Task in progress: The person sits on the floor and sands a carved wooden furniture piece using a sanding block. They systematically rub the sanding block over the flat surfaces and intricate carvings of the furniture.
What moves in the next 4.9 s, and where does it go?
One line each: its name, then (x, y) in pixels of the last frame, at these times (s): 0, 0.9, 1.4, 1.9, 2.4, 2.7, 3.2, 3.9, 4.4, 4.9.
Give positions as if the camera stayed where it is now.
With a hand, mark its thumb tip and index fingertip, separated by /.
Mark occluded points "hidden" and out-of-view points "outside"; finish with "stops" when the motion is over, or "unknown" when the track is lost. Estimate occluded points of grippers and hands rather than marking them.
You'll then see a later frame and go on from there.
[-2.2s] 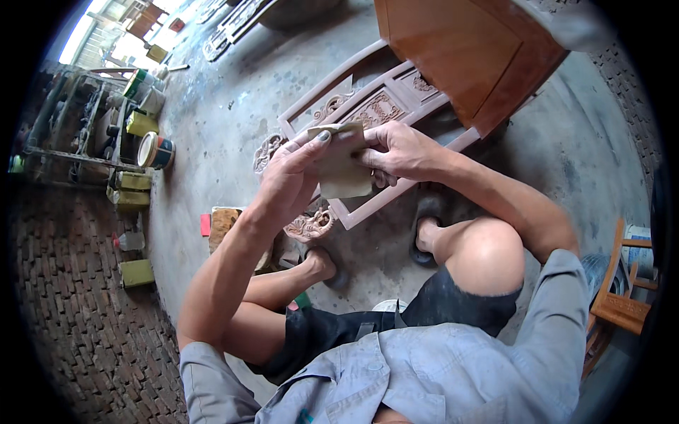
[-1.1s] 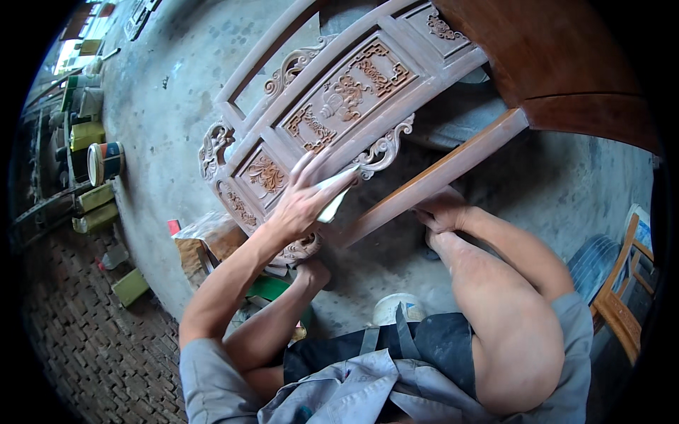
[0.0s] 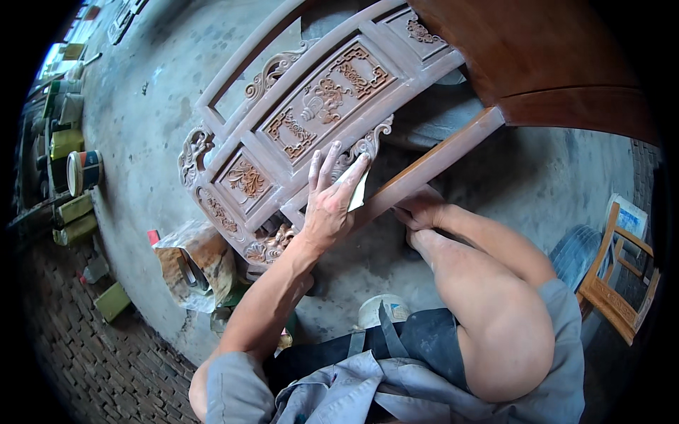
folded pale sandpaper: (359, 191) (378, 175) (381, 161) (329, 195) (360, 168) (325, 179) (369, 127) (296, 195) (285, 144) (261, 150)
left hand: (348, 195)/(367, 161) (363, 182)/(377, 141) (364, 169)/(387, 130) (328, 193)/(347, 157) (338, 187)/(360, 146) (318, 183)/(329, 145) (353, 145)/(370, 100) (294, 198)/(296, 164) (295, 166)/(268, 133) (255, 157)/(259, 125)
right hand: (397, 211)/(392, 204) (397, 210)/(392, 203) (397, 211)/(392, 204) (396, 210)/(399, 206) (394, 211)/(400, 208) (400, 211)/(407, 207) (398, 210)/(396, 205) stops

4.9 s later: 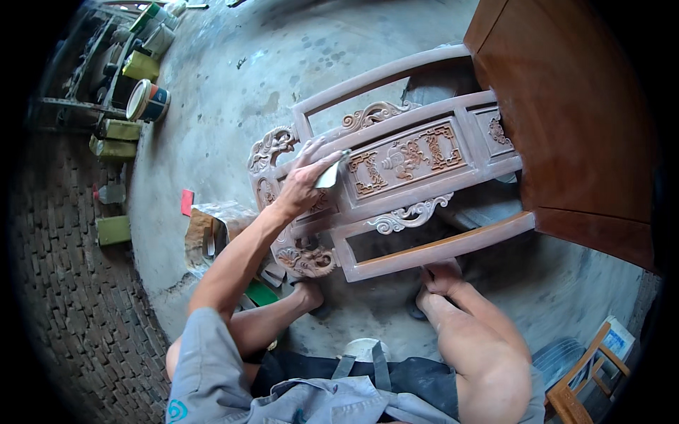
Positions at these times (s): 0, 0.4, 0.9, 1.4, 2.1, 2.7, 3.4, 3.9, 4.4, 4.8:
folded pale sandpaper: (329, 174) (386, 150) (437, 128) (449, 179) (434, 190) (460, 150) (457, 180) (459, 182) (413, 151) (389, 161)
left hand: (321, 178)/(338, 152) (364, 154)/(395, 131) (423, 122)/(450, 116) (441, 161)/(466, 155) (430, 191)/(452, 163) (451, 167)/(453, 130) (443, 182)/(443, 145) (446, 186)/(451, 151) (395, 154)/(421, 131) (380, 161)/(401, 137)

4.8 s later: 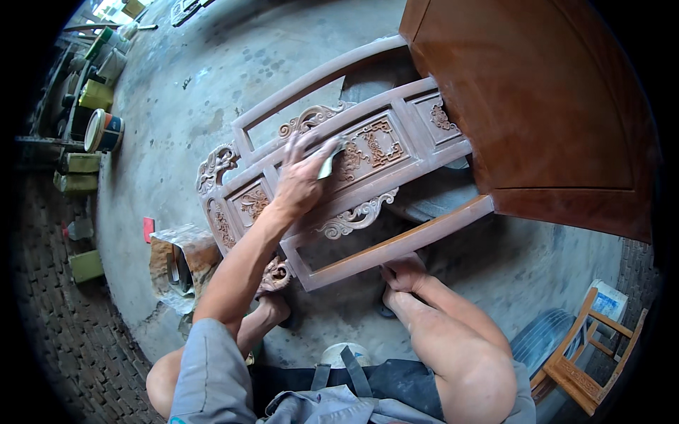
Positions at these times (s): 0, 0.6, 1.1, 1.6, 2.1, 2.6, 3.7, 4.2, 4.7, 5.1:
folded pale sandpaper: (327, 164) (353, 171) (368, 164) (370, 174) (354, 197) (335, 209) (318, 184) (342, 182) (312, 211) (308, 194)
left hand: (318, 166)/(336, 138) (339, 184)/(345, 144) (359, 181)/(357, 140) (366, 187)/(364, 149) (355, 208)/(364, 169) (328, 217)/(336, 181) (312, 193)/(319, 157) (335, 186)/(345, 154) (306, 222)/(302, 185) (302, 210)/(302, 173)

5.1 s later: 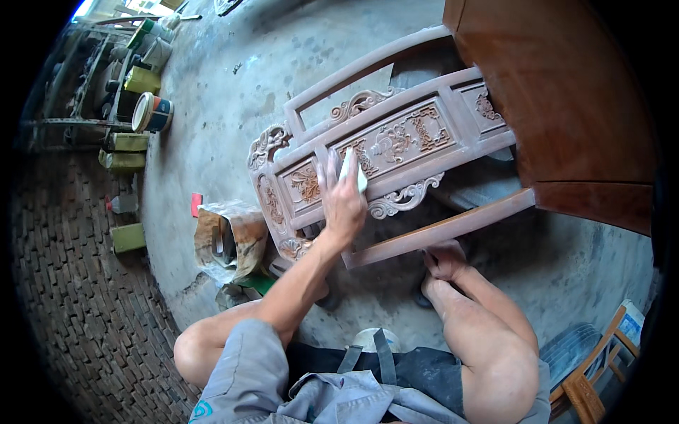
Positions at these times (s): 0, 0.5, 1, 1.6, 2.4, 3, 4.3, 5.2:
folded pale sandpaper: (359, 175) (355, 191) (313, 226) (330, 227) (351, 249) (352, 271) (323, 278) (326, 258)
left hand: (352, 190)/(354, 155) (350, 206)/(348, 172) (316, 233)/(315, 205) (326, 235)/(323, 207) (348, 257)/(344, 226) (357, 271)/(343, 245) (325, 286)/(318, 259) (326, 273)/(319, 241)
right hand: (422, 255)/(427, 255) (423, 254)/(426, 254) (424, 253)/(424, 252) (428, 248)/(427, 247) (426, 244)/(427, 242) stops

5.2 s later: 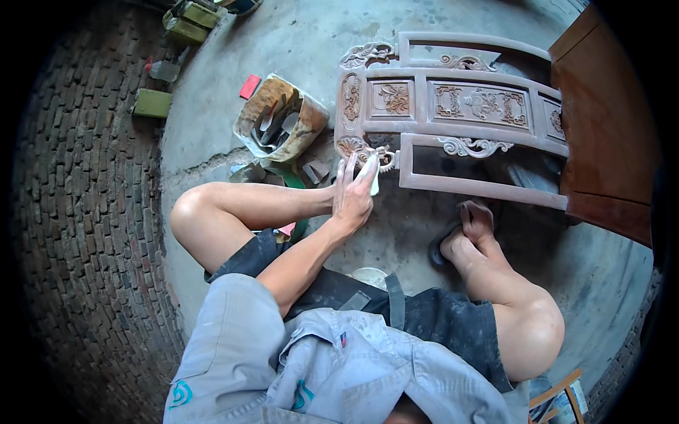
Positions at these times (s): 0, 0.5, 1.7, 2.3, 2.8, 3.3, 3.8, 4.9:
folded pale sandpaper: (371, 176) (363, 161) (363, 168) (328, 154) (370, 192) (367, 165) (330, 172) (370, 151)
left hand: (363, 191)/(373, 156) (352, 175)/(368, 147) (366, 188)/(360, 157) (351, 164)/(330, 145) (371, 199)/(364, 170) (359, 186)/(364, 154) (322, 177)/(328, 162) (364, 144)/(371, 151)
right hand: (461, 207)/(460, 207) (459, 207)/(458, 207) (462, 209)/(460, 210) (459, 207)/(457, 208) (462, 207)/(460, 207) (462, 207)/(460, 208) (453, 212)/(453, 210) (381, 160)/(369, 142)

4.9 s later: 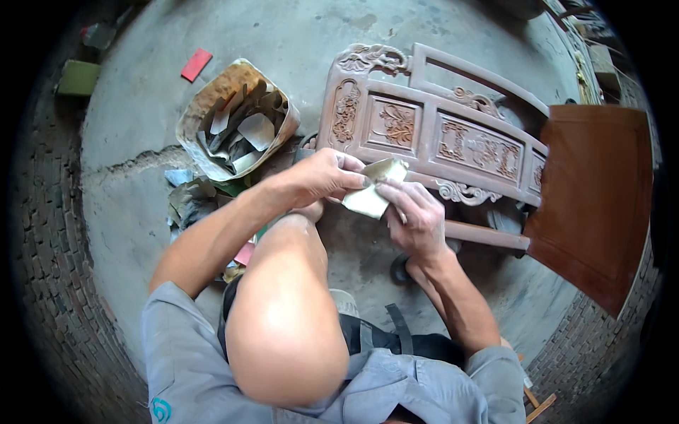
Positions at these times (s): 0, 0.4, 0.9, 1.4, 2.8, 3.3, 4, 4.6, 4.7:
folded pale sandpaper: (373, 189) (368, 204) (354, 195) (353, 196) (347, 181) (349, 176) (330, 166) (354, 168) (352, 176)
left hand: (368, 179)/(368, 182) (358, 195)/(364, 193) (341, 189)/(356, 183) (344, 183)/(351, 188) (340, 147)/(341, 125) (348, 148)/(350, 124) (343, 147)/(345, 121) stops
right hand: (387, 203)/(381, 184) (380, 189)/(384, 165) (368, 191)/(366, 172) (360, 214)/(358, 175) (351, 196)/(336, 170) (354, 191)/(332, 170) (342, 187)/(328, 154) (357, 190)/(349, 155) (355, 199)/(347, 162)

